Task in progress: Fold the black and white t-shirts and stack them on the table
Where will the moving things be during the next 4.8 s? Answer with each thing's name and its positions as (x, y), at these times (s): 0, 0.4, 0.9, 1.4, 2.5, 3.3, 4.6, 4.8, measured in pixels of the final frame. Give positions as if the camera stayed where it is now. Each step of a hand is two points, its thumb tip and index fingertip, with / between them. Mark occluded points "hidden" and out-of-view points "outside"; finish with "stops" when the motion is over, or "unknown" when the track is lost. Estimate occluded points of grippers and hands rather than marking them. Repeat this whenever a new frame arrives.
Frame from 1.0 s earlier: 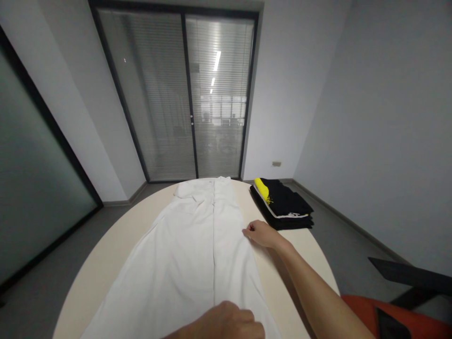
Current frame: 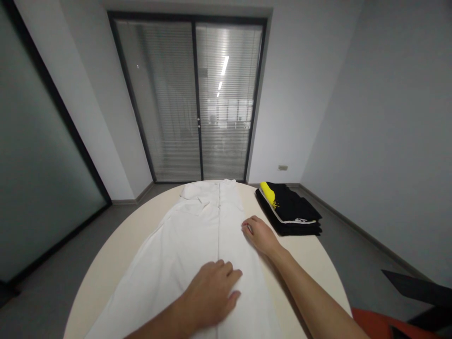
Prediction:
white t-shirt: (198, 256) (198, 252) (199, 248) (199, 247) (200, 247) (204, 249) (215, 244) (216, 241)
left hand: (236, 297)/(238, 285) (215, 285)/(224, 276) (220, 284)/(225, 284) (219, 282)/(224, 284) (223, 312)/(228, 284) (252, 329)/(262, 285) (199, 229)/(197, 219) (199, 229)/(197, 218)
right hand: (244, 226)/(243, 227) (233, 230)/(231, 229) (224, 219)/(219, 219) (222, 217)/(218, 217) (222, 217)/(218, 211) (224, 224)/(225, 213) (231, 207)/(238, 206) (214, 200)/(218, 199)

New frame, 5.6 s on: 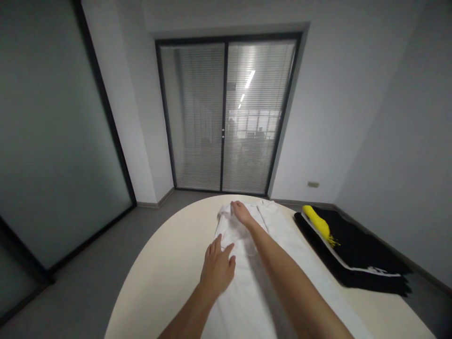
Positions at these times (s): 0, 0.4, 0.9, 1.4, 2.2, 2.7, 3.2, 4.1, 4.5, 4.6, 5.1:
white t-shirt: (254, 268) (256, 268) (256, 267) (255, 267) (250, 269) (251, 271) (252, 274) (251, 278) (250, 276) (250, 276) (250, 268)
left hand: (232, 257)/(233, 244) (231, 256)/(231, 244) (230, 256)/(232, 245) (226, 255)/(226, 241) (207, 244)/(211, 240) (209, 240)/(211, 241) (206, 244)/(209, 240) (208, 243)/(207, 238) stops
right hand: (233, 201)/(231, 207) (242, 206)/(243, 203) (237, 210)/(236, 210) (233, 199)/(235, 195) (241, 220)/(244, 218) (235, 219)/(236, 210) (235, 231)/(235, 222) (241, 241)/(238, 234) (242, 226)/(243, 217) (242, 223)/(242, 214) (241, 216)/(241, 208)

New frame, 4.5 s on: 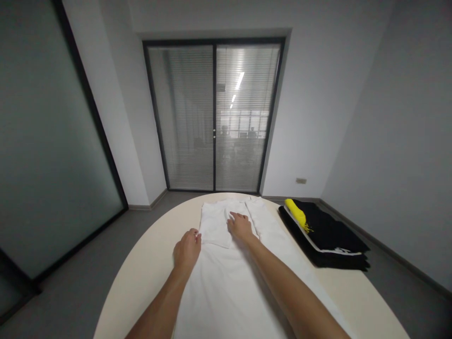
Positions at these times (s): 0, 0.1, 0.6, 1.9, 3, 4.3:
white t-shirt: (237, 266) (236, 265) (236, 258) (236, 251) (242, 261) (256, 260)
left hand: (197, 236)/(197, 234) (198, 236)/(197, 235) (197, 236)/(197, 235) (194, 235)/(195, 233) (208, 259)/(208, 250) (251, 287)/(264, 290)
right hand: (230, 221)/(231, 213) (229, 218)/(230, 209) (229, 212)/(229, 204) (208, 211)/(211, 209) (212, 222)/(211, 221) (238, 219)/(234, 210)

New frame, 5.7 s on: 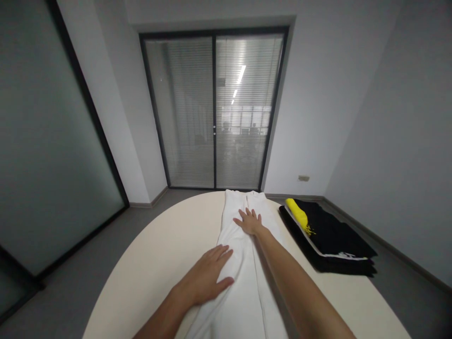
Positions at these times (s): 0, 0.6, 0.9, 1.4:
white t-shirt: (250, 260) (249, 271) (253, 284) (252, 285)
left hand: (231, 282)/(234, 253) (214, 322)/(217, 294) (230, 288)/(226, 281) (212, 264)/(215, 257)
right hand: (234, 218)/(241, 210) (246, 244)/(236, 233) (242, 294)/(226, 263) (245, 338)/(233, 326)

